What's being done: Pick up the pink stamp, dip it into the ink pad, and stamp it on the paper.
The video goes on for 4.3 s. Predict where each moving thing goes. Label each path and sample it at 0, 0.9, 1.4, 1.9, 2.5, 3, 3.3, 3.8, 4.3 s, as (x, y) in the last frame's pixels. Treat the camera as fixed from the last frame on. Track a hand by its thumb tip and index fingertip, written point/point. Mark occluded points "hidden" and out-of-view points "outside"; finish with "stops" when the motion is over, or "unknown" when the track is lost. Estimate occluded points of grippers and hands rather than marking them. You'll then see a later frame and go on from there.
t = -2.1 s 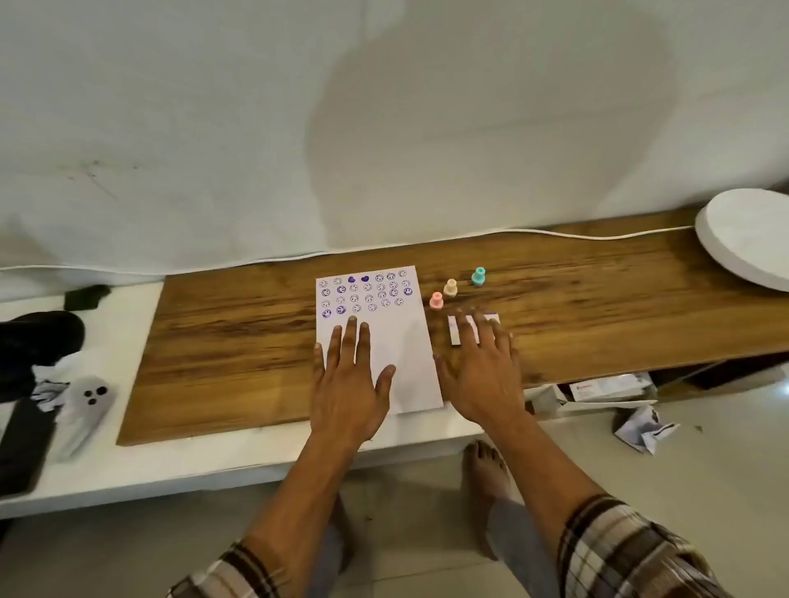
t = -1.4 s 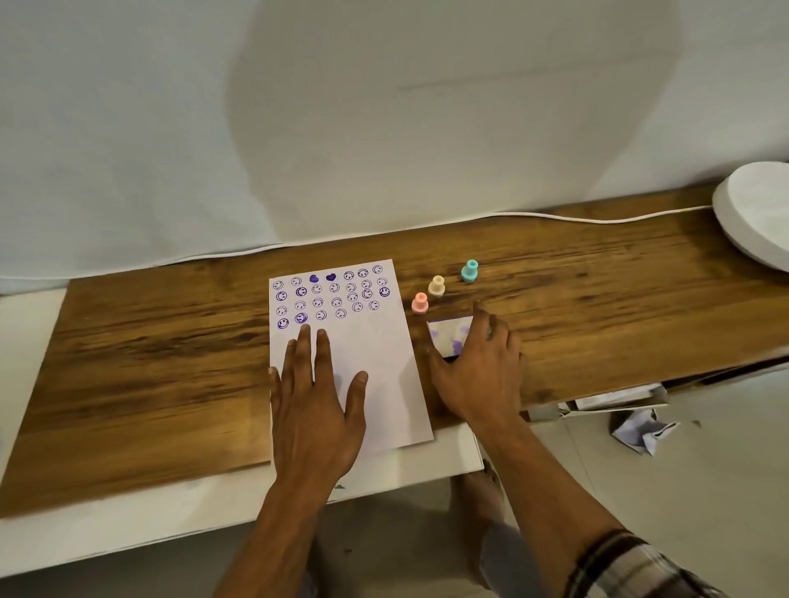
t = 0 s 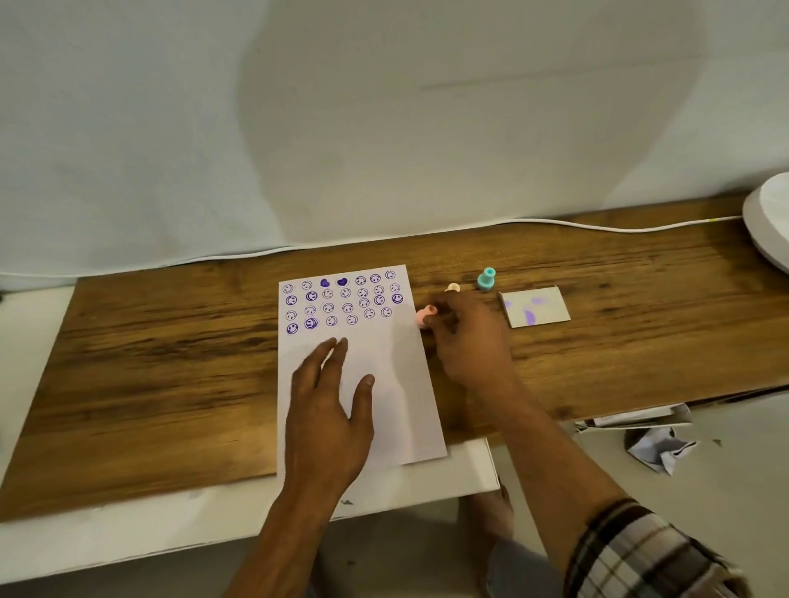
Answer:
pink stamp: (427, 314) (399, 361) (430, 337) (459, 339) (458, 342) (456, 342) (437, 312) (405, 307) (402, 312)
small pink stamp cap: hidden (385, 363) (364, 358) (353, 358) (349, 361) (355, 369) (362, 382) (364, 388) (364, 388)
left hand: (372, 375)/(344, 340) (387, 376)/(381, 355) (358, 365)/(363, 359) (349, 368)/(352, 359) (346, 370)/(348, 361) (357, 376)/(355, 368) (366, 385)/(360, 375) stops
right hand: (425, 319)/(426, 304) (403, 369)/(400, 344) (437, 345)/(435, 320) (463, 339)/(464, 323) (461, 355)/(463, 339) (461, 352)/(461, 338) (442, 317)/(445, 306) (414, 308)/(404, 289) (416, 313)/(401, 295)

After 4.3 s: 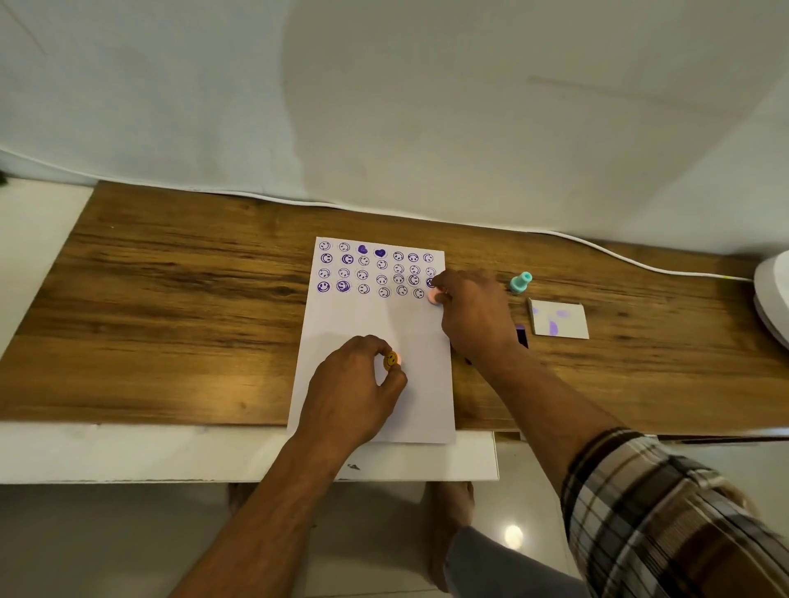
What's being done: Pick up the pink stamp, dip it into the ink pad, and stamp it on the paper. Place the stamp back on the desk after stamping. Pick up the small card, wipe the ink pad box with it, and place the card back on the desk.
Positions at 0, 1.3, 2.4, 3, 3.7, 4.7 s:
pink stamp: (434, 295) hidden (445, 347) (502, 315) (510, 299) (510, 299)
small pink stamp cap: (392, 360) (394, 361) (427, 346) hidden hidden hidden
small ink-stained white card: (558, 319) (558, 319) (558, 319) (558, 319) (560, 307) (499, 339)
left hand: (399, 362)/(387, 348) (399, 361)/(385, 348) (422, 358)/(422, 335) (426, 349)/(425, 329) (402, 343)/(402, 322) (403, 342)/(402, 320)
right hand: (449, 298)/(438, 278) (442, 296)/(438, 282) (450, 356)/(461, 336) (500, 314)/(510, 300) (536, 295)/(571, 280) (473, 337)/(541, 321)

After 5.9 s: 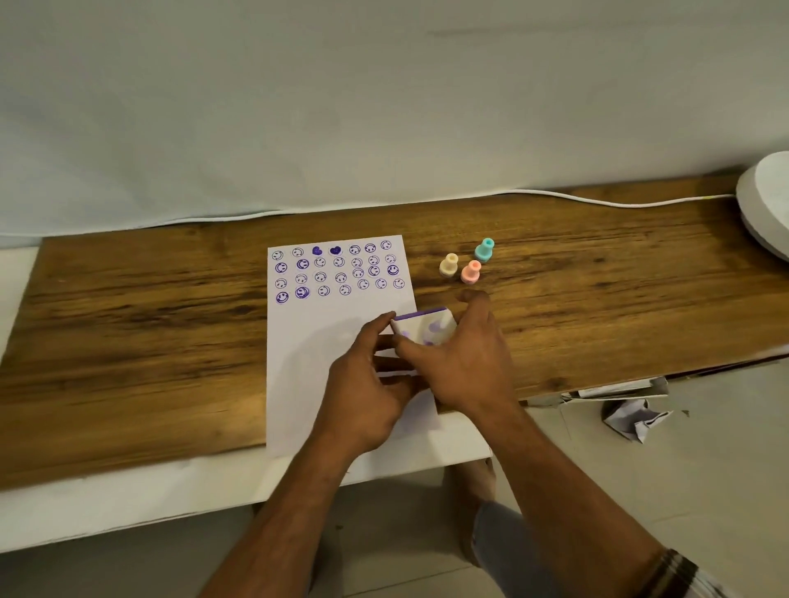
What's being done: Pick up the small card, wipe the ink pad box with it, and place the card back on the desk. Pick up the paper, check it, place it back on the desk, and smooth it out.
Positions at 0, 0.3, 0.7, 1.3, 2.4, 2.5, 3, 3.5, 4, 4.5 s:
small ink-stained white card: (427, 329) (413, 334) (415, 335) (487, 314) (491, 319) stops
purple ink pad: (420, 314) (407, 317) (410, 313) (486, 318) (486, 299) stops
white paper sheet with purple stamp prints: (345, 335) (345, 335) (345, 335) (345, 335) (345, 335) (345, 335) (355, 332) (339, 315) (334, 302) (334, 300)
left hand: (423, 372)/(396, 317) (418, 373)/(390, 320) (416, 369)/(388, 315) (354, 337)/(340, 318) (336, 353)/(267, 322) (336, 348)/(273, 317) (299, 313)/(286, 309) (286, 337)/(287, 322) (280, 332)/(278, 314) (279, 329)/(277, 313)
right hand: (393, 339)/(456, 299) (379, 349)/(437, 308) (426, 323)/(425, 326) (499, 297)/(519, 294) (381, 360)/(393, 322) (381, 361)/(391, 323) (382, 360)/(390, 322) (390, 335)/(406, 303) (411, 308)/(417, 309) (412, 308)/(416, 305)

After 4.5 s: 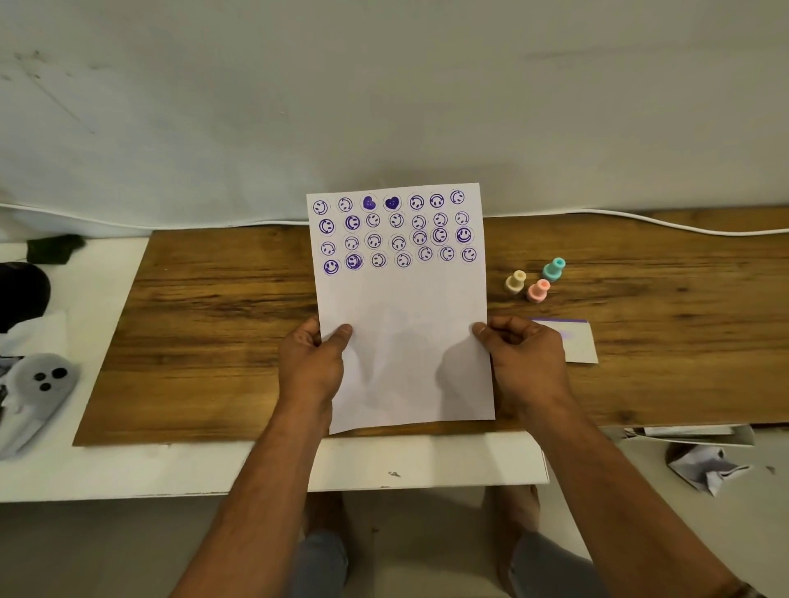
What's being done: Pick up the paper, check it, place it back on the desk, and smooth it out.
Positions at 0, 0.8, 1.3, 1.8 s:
white paper sheet with purple stamp prints: (402, 307) (411, 323) (412, 334) (412, 334)
left hand: (349, 330)/(348, 315) (357, 346)/(328, 302) (360, 360)/(352, 332) (368, 351)/(350, 319)
right hand: (478, 322)/(482, 320) (479, 327)/(484, 321) (468, 310)/(484, 288) (454, 293)/(506, 226)

